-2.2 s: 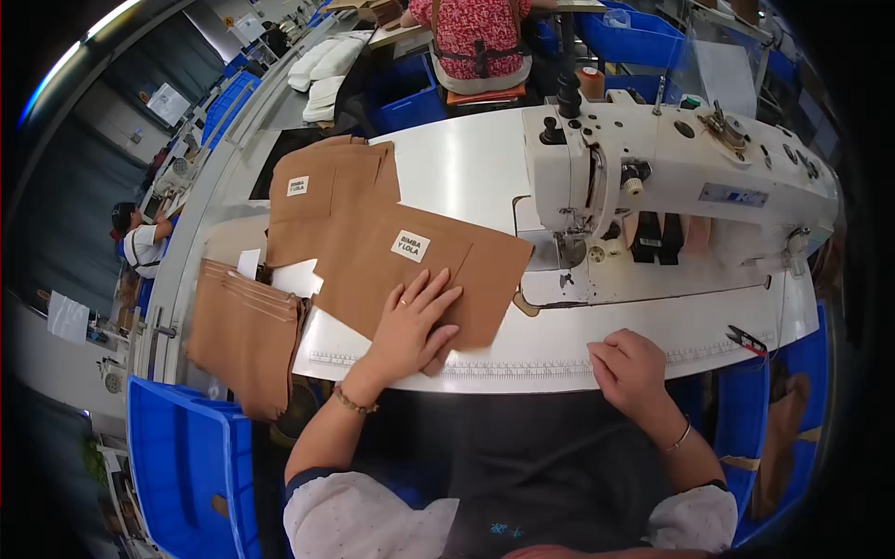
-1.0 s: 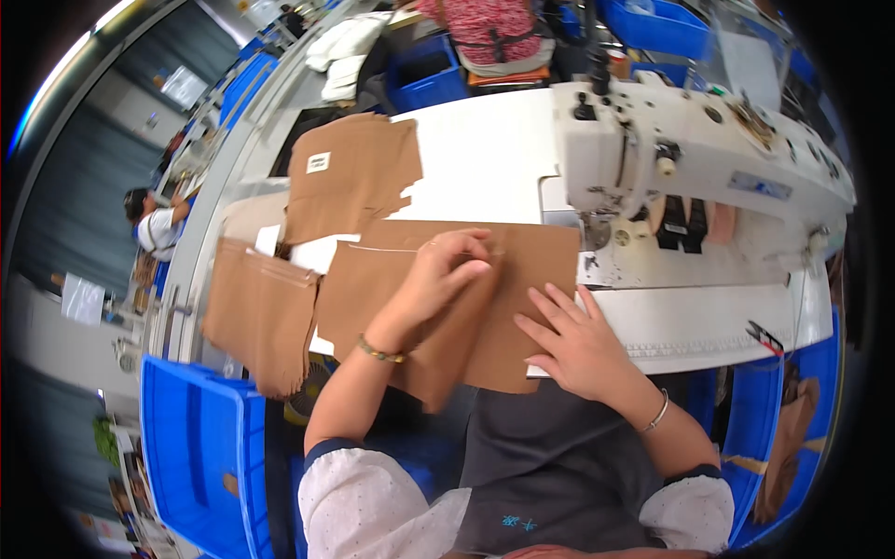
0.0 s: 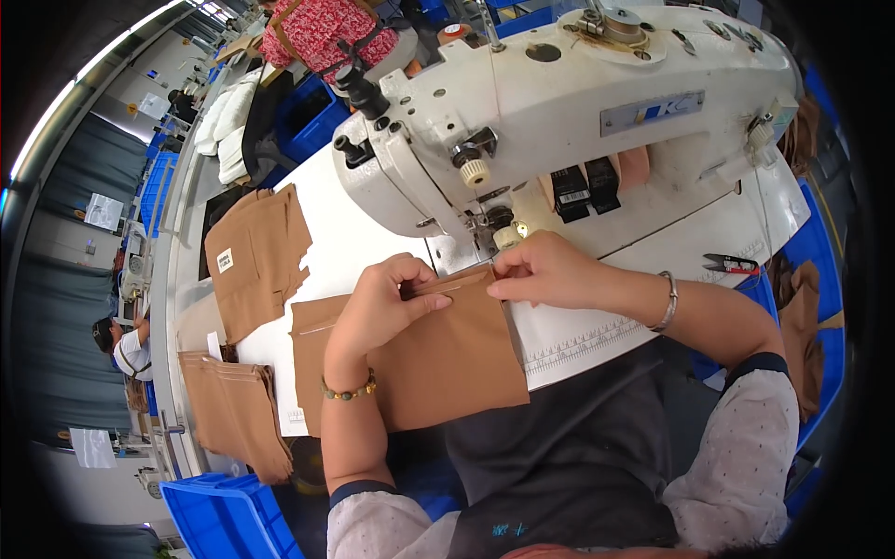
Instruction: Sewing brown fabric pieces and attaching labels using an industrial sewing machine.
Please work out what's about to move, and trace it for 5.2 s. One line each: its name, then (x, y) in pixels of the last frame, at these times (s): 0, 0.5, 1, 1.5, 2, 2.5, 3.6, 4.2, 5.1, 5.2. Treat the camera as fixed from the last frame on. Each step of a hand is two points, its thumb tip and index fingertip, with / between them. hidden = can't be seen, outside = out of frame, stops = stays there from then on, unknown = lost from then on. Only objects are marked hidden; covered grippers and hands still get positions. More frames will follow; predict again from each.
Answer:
left hand: (448, 303)/(428, 292) (457, 271)/(451, 269) (464, 298)/(459, 300) (461, 294)/(452, 292) (471, 293)/(462, 289) (445, 275)/(447, 278) (466, 263)/(468, 264) (464, 260)/(461, 258) (462, 250)/(457, 236) (463, 248)/(458, 233)
right hand: (496, 294)/(495, 287) (481, 278)/(476, 281) (485, 297)/(483, 292) (489, 299)/(490, 293) (488, 302)/(491, 300) (485, 351)/(492, 339) (525, 307)/(534, 297) (511, 291)/(501, 281) (514, 284)/(487, 265) (514, 283)/(485, 263)

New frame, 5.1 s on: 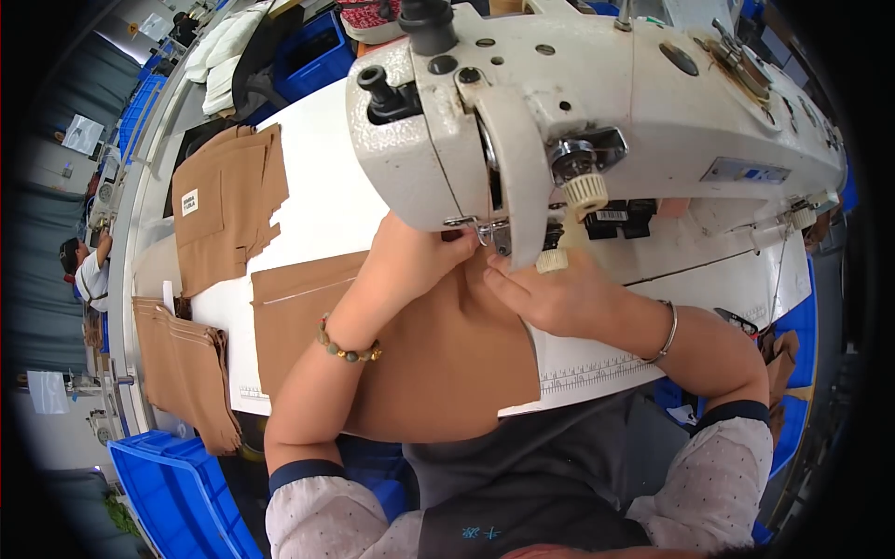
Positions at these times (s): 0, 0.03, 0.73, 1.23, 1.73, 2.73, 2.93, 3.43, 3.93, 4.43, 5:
brown fabric panels: (408, 349) (408, 350) (413, 344) (417, 351) (412, 337) (378, 329) (373, 330) (367, 318) (389, 325) (386, 322) (368, 333)
left hand: (466, 238)/(463, 220) (468, 237)/(465, 217) (476, 239)/(470, 213) (467, 240)/(457, 217) (438, 244)/(422, 227) (471, 308)/(487, 281) (472, 313)/(491, 287) (468, 285)/(478, 265) (286, 280)/(273, 278) (290, 245)/(281, 249) (341, 267)/(321, 244)
right hand: (517, 290)/(493, 263) (517, 289)/(492, 261) (516, 281)/(504, 265) (515, 281)/(523, 279) (510, 347)/(491, 330) (510, 366)/(503, 343) (511, 365)/(498, 342) (506, 334)/(499, 312) (510, 348)/(506, 335) (509, 346)/(505, 333) (618, 227)/(621, 216)

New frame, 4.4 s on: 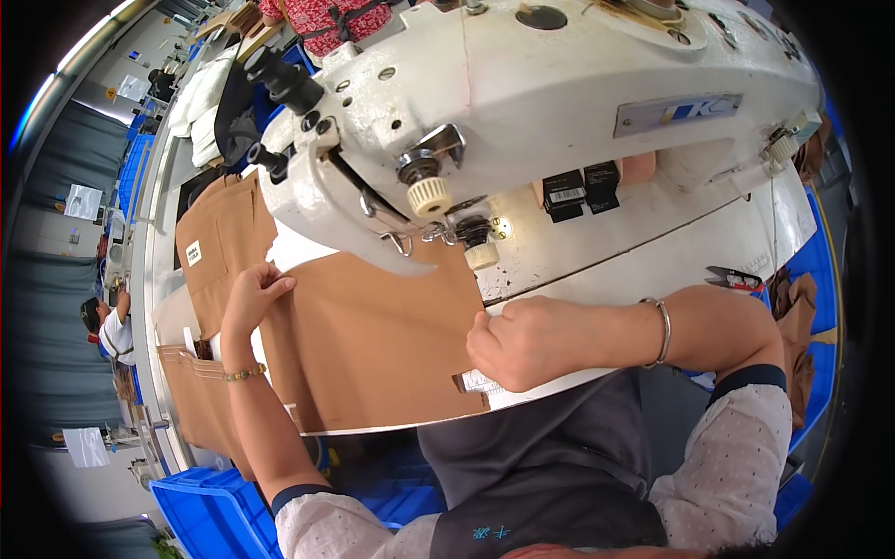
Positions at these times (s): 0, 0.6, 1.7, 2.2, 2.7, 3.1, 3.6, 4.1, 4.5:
brown fabric panels: (375, 335) (354, 347) stops
black barcode label: hidden (561, 192) (479, 294) (476, 304) (477, 307) (458, 266) (461, 272) (462, 272) (470, 294)
black label: hidden hidden hidden (599, 180) (492, 287) hidden hidden hidden hidden
left hand: (290, 278)/(282, 282) (329, 291)/(307, 274) (482, 291)/(494, 283) (479, 293)/(493, 286) (476, 305)/(481, 292) (436, 280)/(428, 247) (447, 282)/(442, 273) (447, 283)/(445, 274) (467, 296)/(461, 284)
right hand: (497, 341)/(491, 329) (585, 204)/(585, 193) (567, 205)/(565, 160) (612, 181)/(611, 173) (505, 351)/(515, 332) (499, 265)/(494, 253) (500, 270)/(501, 260) (498, 270)/(501, 261) (492, 296)/(498, 284)

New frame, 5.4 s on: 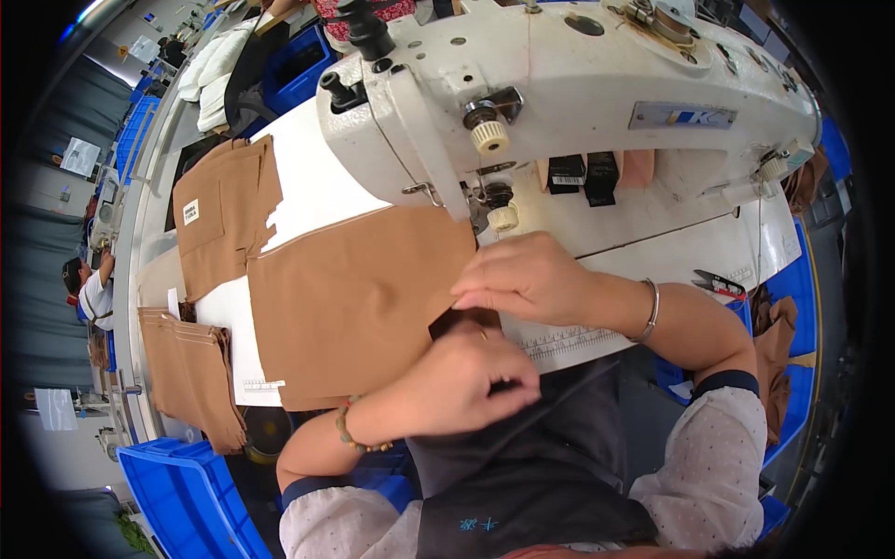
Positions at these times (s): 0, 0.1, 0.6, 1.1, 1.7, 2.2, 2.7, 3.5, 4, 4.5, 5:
brown fabric panels: (361, 305) (365, 301) (384, 313) (381, 312) (381, 314) (378, 308) (374, 309) (367, 300) (369, 297) (366, 299) (359, 286)
black barcode label: (503, 387) (494, 317) (461, 265) (459, 265) (459, 266) (437, 266) (434, 264) hidden hidden hidden hidden
left hand: (525, 391)/(522, 386) (494, 323)/(489, 317) (447, 257)/(434, 258) (448, 255)/(436, 259) (452, 256)/(445, 255) (389, 282)/(363, 242) (349, 276)/(330, 269) (445, 313)/(453, 270) (453, 299)/(467, 269) (463, 299)/(476, 273) (463, 281)/(474, 253)
right hand: (469, 310)/(463, 293) (476, 280)/(474, 263) (499, 237)/(523, 234) (514, 241)/(523, 238) (499, 268)/(487, 263) (499, 274)/(499, 269) (497, 275)/(506, 271) (502, 277)/(506, 276) (502, 278)/(506, 276) (500, 271)/(480, 263) (502, 252)/(503, 249)

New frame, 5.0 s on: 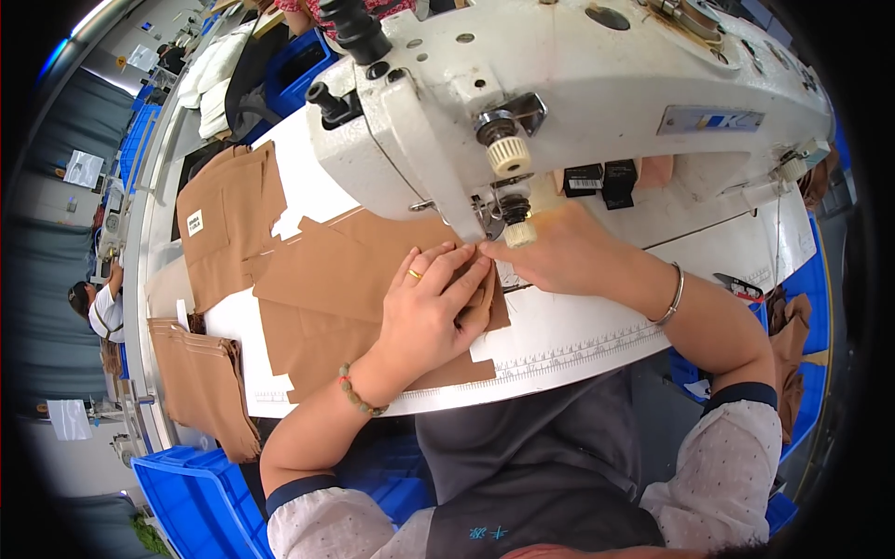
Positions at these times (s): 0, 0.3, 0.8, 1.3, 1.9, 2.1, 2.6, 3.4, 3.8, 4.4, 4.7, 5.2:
brown fabric panels: (366, 300) (364, 284) (361, 284) (364, 288) (366, 282) (362, 281) (352, 269) (343, 250) (361, 259) (396, 334) (404, 349) (411, 347)
left hand: (475, 289)/(486, 261) (468, 270)/(474, 238) (457, 310)/(477, 289) (462, 314)/(482, 286) (455, 314)/(477, 296) (458, 317)/(481, 299) (446, 286)/(477, 269) (440, 244)/(462, 226) (358, 251)/(337, 242) (425, 371)/(419, 355) (447, 289)/(449, 269) (460, 290)/(465, 265)
right hand: (515, 258)/(516, 255) (515, 250)/(508, 244) (516, 262)/(512, 261) (519, 287)/(503, 285) (518, 297)/(496, 292) (521, 298)/(498, 296) (520, 273)/(491, 267) (513, 267)/(509, 262) (480, 311)/(453, 289) (481, 326)/(475, 294) (489, 312)/(493, 300) (500, 316)/(499, 306)

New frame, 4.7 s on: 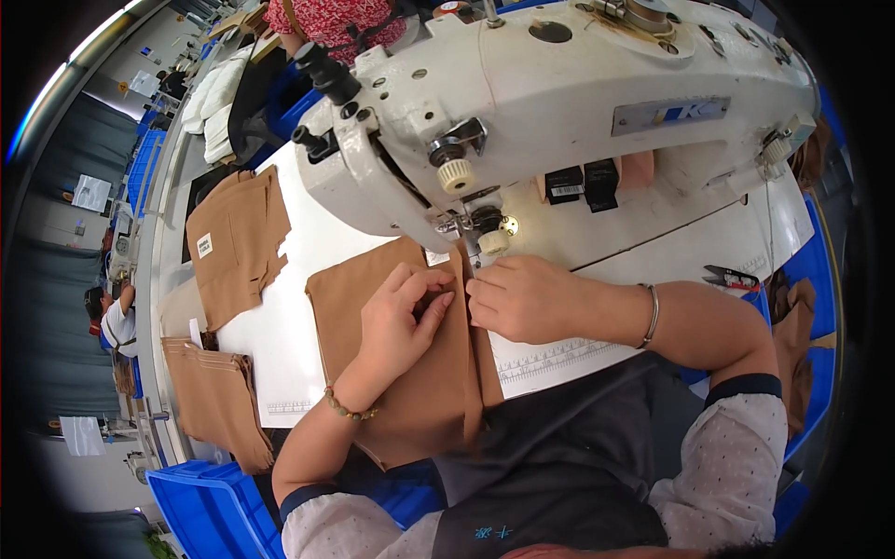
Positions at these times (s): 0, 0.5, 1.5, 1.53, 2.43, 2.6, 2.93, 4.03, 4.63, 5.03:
brown fabric panels: (406, 356) (411, 354) (417, 358) (417, 359) (420, 355) (418, 355) (420, 357) (424, 361) (419, 343) (425, 351)
left hand: (445, 298)/(445, 279) (457, 299)/(459, 274) (447, 287)/(437, 266) (444, 283)/(432, 267) (453, 253)/(437, 255) (457, 256)/(439, 256) (459, 257)/(439, 256) (451, 262)/(434, 252) (495, 432)/(504, 419) (493, 445)/(513, 433)

